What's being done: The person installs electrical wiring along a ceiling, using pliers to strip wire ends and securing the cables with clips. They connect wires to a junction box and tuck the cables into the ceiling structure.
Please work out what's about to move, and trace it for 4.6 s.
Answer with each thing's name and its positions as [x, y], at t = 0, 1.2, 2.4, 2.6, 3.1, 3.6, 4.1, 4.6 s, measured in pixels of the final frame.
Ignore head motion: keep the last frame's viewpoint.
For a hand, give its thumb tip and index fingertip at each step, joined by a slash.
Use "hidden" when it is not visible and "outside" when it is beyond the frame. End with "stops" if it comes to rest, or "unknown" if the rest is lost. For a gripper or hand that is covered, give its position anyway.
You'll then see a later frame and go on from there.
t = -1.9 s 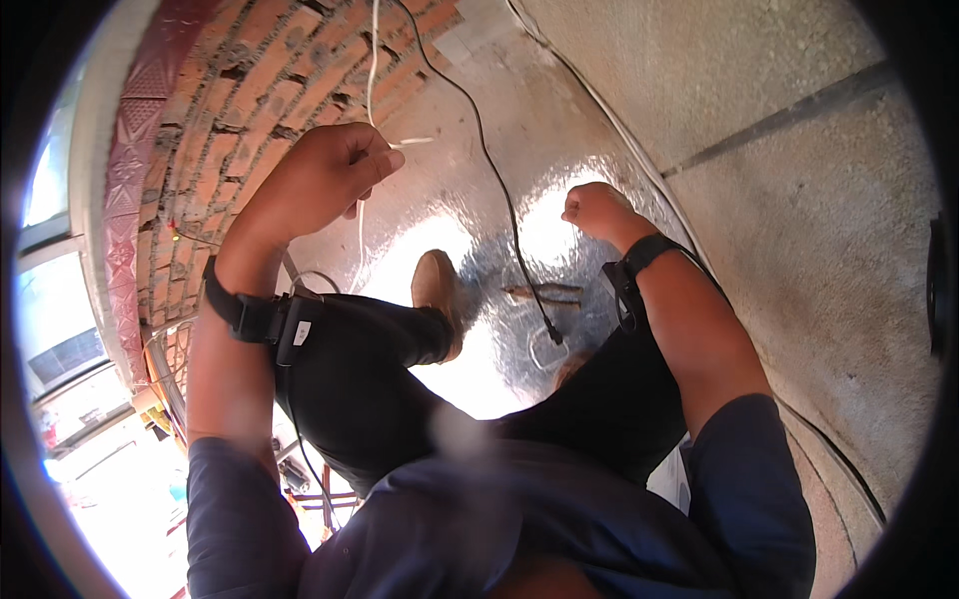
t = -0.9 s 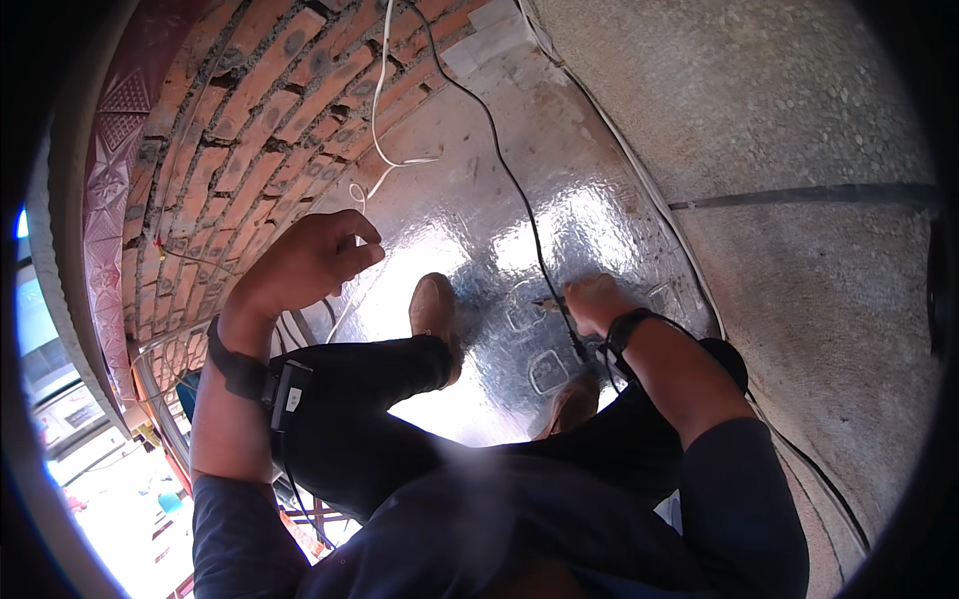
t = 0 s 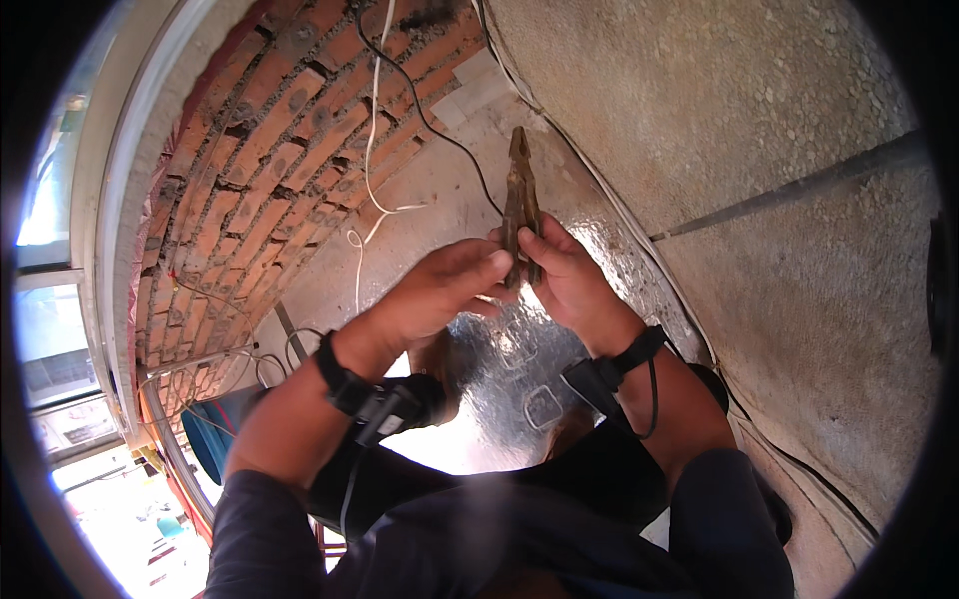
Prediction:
metal pliers: [520, 202] [427, 57] hidden hidden hidden hidden hidden hidden
left hand: [502, 256]/[514, 260] [407, 55]/[420, 35] [378, 24]/[410, 16] [389, 17]/[413, 10] [392, 29]/[403, 30] [375, 28]/[370, 15] [360, 28]/[354, 10] [375, 41]/[369, 24]
right hand: [527, 231]/[509, 219] [619, 180]/[587, 163] [608, 183]/[583, 166] [604, 184]/[582, 166] [594, 187]/[578, 167] [585, 188]/[570, 166] [497, 136]/[495, 110] outside/[389, 9]

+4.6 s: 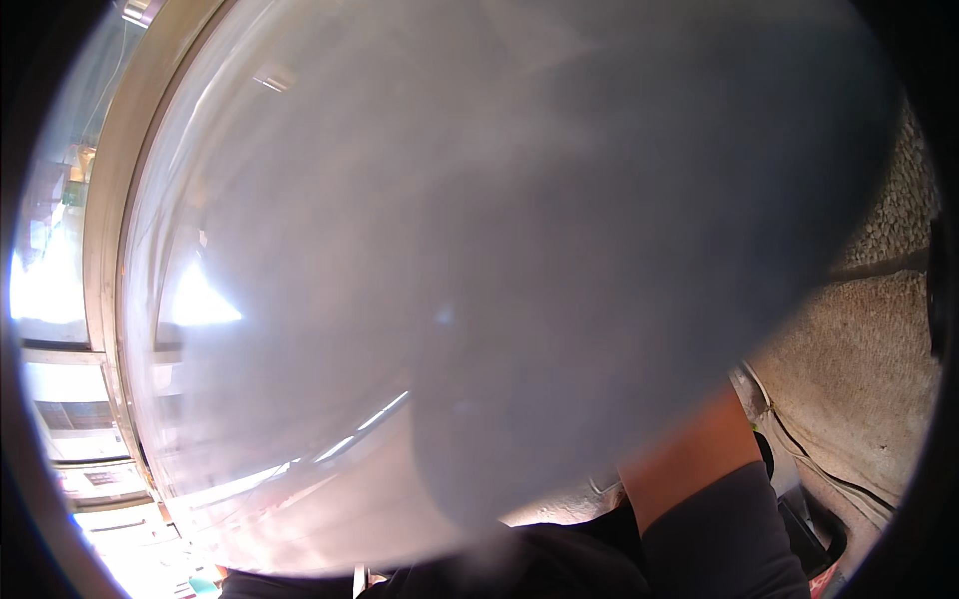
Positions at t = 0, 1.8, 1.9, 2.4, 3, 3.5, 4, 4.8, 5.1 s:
left hand: [407, 115]/[398, 95] [413, 116]/[409, 125] [403, 114]/[401, 125] [403, 122]/[381, 109] [418, 113]/[388, 109] [408, 114]/[380, 97] [439, 114]/[440, 119] [403, 123]/[392, 123] [402, 123]/[378, 107]
right hand: [395, 64]/[416, 76] [452, 46]/[458, 35] [443, 44]/[447, 32] [444, 60]/[448, 57] [401, 75]/[414, 70] [402, 66]/[396, 67] [440, 63]/[423, 74] [392, 75]/[399, 75] [396, 71]/[399, 74]

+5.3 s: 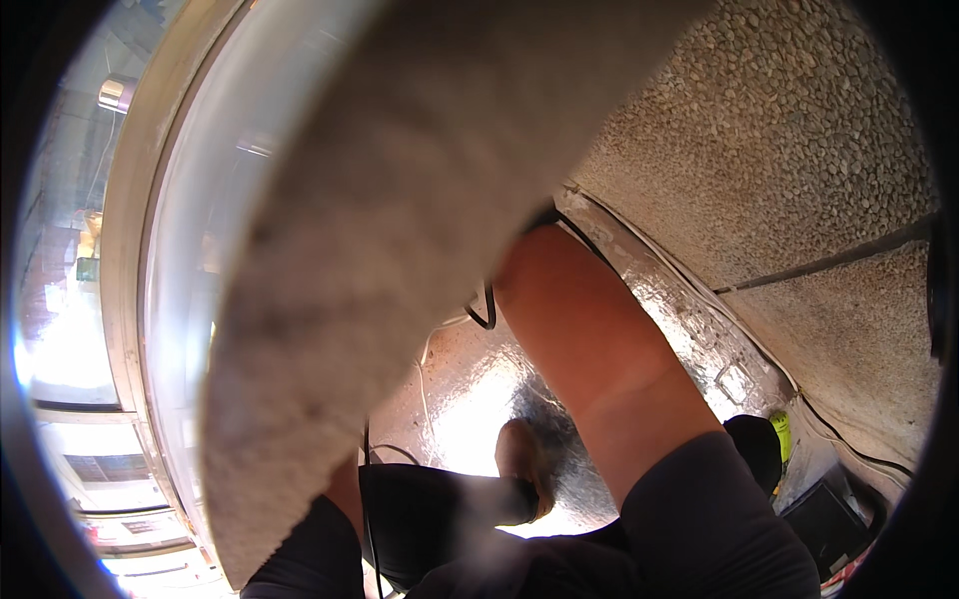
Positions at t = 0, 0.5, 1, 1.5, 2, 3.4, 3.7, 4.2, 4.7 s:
metal pliers: hidden hidden hidden hidden [618, 226] [698, 355] [704, 355] [704, 338] [657, 325]
white electrical cable: [424, 355] [424, 355] [424, 355] [424, 355] [424, 355] [424, 355] [432, 222] [459, 285] [499, 335]
black power cord with plug: hidden [497, 238] [497, 238] [497, 238] [497, 238] [518, 257] [527, 241] [520, 286] [530, 331]
left hand: [404, 167]/[375, 156] [423, 156]/[426, 150] [393, 154]/[373, 141] [400, 161]/[404, 166] [558, 265]/[552, 254] [383, 116]/[367, 124] [404, 134]/[391, 140] [476, 224]/[475, 237] [513, 289]/[511, 292]
right hand: [390, 104]/[385, 105] [424, 97]/[410, 118] [436, 142]/[431, 131] [487, 155]/[477, 158] [592, 230]/[586, 242] [673, 368]/[671, 364] [677, 368]/[676, 364] [681, 347]/[682, 343] [644, 320]/[639, 321]

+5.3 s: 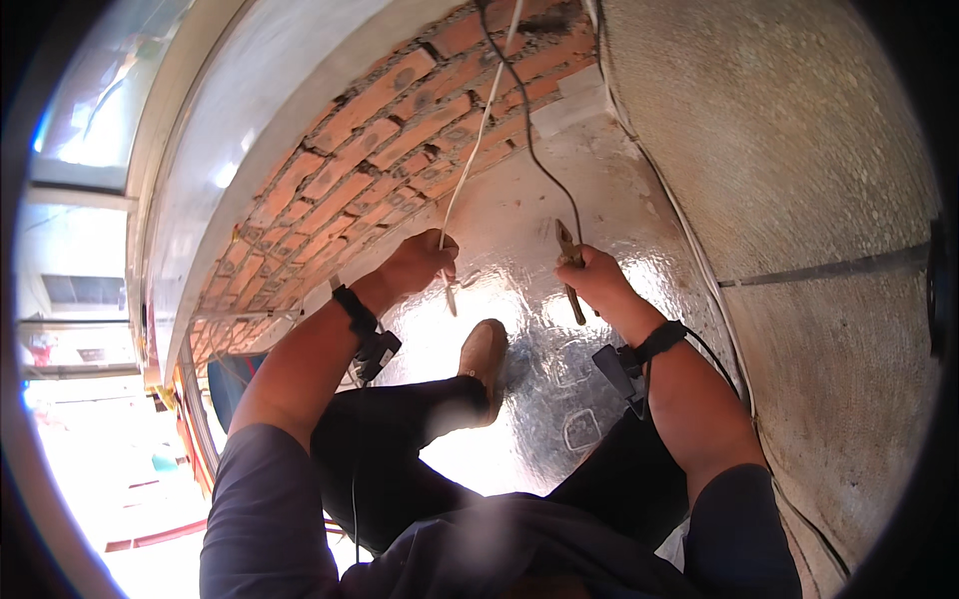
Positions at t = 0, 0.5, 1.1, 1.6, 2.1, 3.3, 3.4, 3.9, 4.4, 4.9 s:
metal pliers: [571, 261] [531, 299] [527, 351] [497, 344] stops
white electrical cable: [456, 195] [343, 265] [312, 276] [324, 362] [223, 281] [197, 264] [196, 262] [203, 259] [210, 258] [202, 261]
left hand: [451, 255]/[451, 257] [351, 287]/[357, 275] [325, 281]/[333, 277] [339, 289]/[343, 276] [268, 268]/[285, 273] [244, 238]/[249, 238] [244, 237]/[250, 239] [255, 245]/[257, 244] [263, 247]/[256, 243] [246, 238]/[254, 238]
right hand: [558, 269]/[561, 267] [535, 315]/[540, 295] [541, 352]/[537, 342] [507, 340]/[503, 326] [295, 206]/[295, 203] [261, 179]/[274, 186] [257, 177]/[270, 183] [249, 181]/[260, 185] [241, 202]/[252, 212] [241, 192]/[255, 200]

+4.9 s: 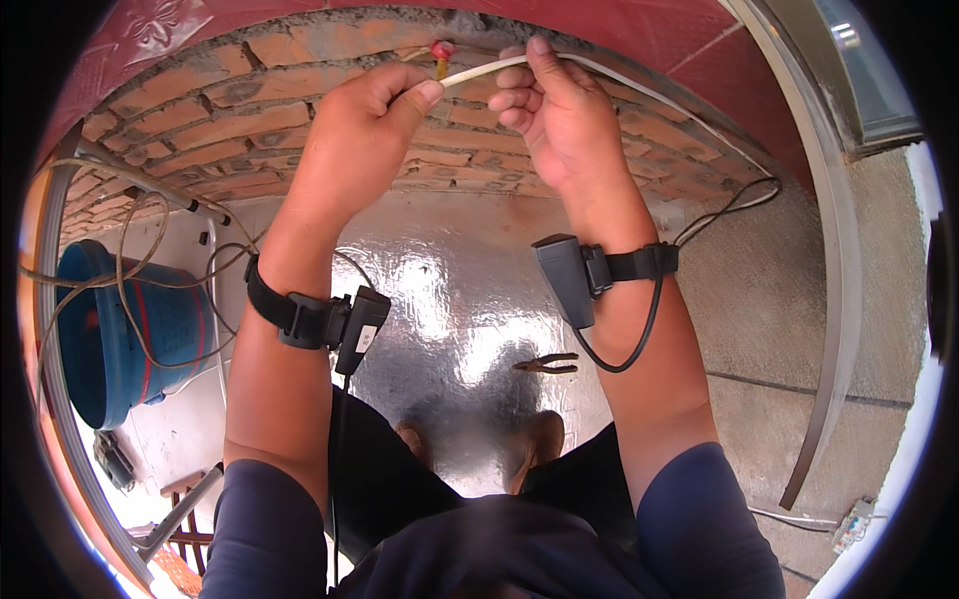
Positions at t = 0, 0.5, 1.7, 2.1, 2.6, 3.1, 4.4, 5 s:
white electrical cable: [479, 70] [463, 41] [423, 44] [420, 45] [424, 44] [435, 53] [447, 113] [430, 84]
left hand: [430, 88]/[423, 97] [422, 44]/[413, 48] [390, 62]/[385, 59] [384, 70]/[388, 62] [407, 73]/[394, 63] [431, 83]/[432, 73] [452, 159]/[438, 137] [416, 93]/[412, 75]
right hand: [539, 40]/[510, 62] [516, 37]/[500, 52] [460, 81]/[462, 40] [458, 84]/[460, 45] [457, 83]/[461, 44] [459, 82]/[458, 42] [452, 86]/[444, 87] [442, 99]/[450, 80]

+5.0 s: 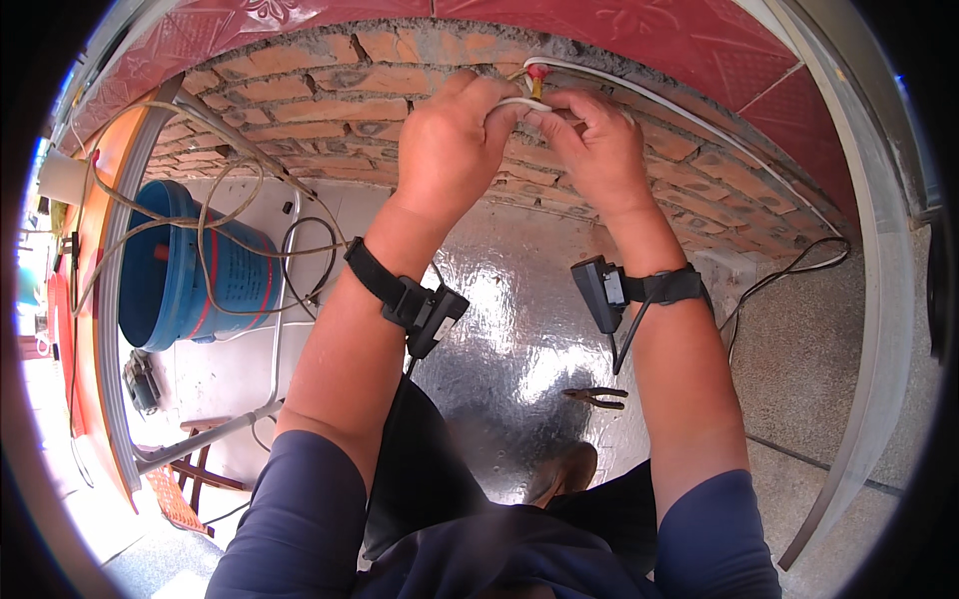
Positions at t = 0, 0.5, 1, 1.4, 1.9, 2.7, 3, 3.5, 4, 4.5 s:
white electrical cable: [524, 102] [515, 72] [517, 71] [515, 74] [504, 75] [506, 71] [505, 71] [506, 72] [505, 65] [552, 126]
left hand: [511, 108]/[509, 91] [507, 78]/[496, 77] [502, 77]/[493, 78] [490, 82]/[482, 87] [488, 115]/[484, 114] [498, 111]/[497, 112] [488, 100]/[496, 95] [498, 105]/[487, 91] [493, 96]/[482, 77] [531, 150]/[533, 130]
right hand: [535, 117]/[544, 100] [539, 83]/[537, 89] [540, 69]/[530, 91] [539, 66]/[530, 81] [536, 65]/[525, 80] [538, 63]/[522, 85] [538, 63]/[525, 89] [537, 63]/[526, 91] [540, 64]/[525, 83] [547, 117]/[540, 99]

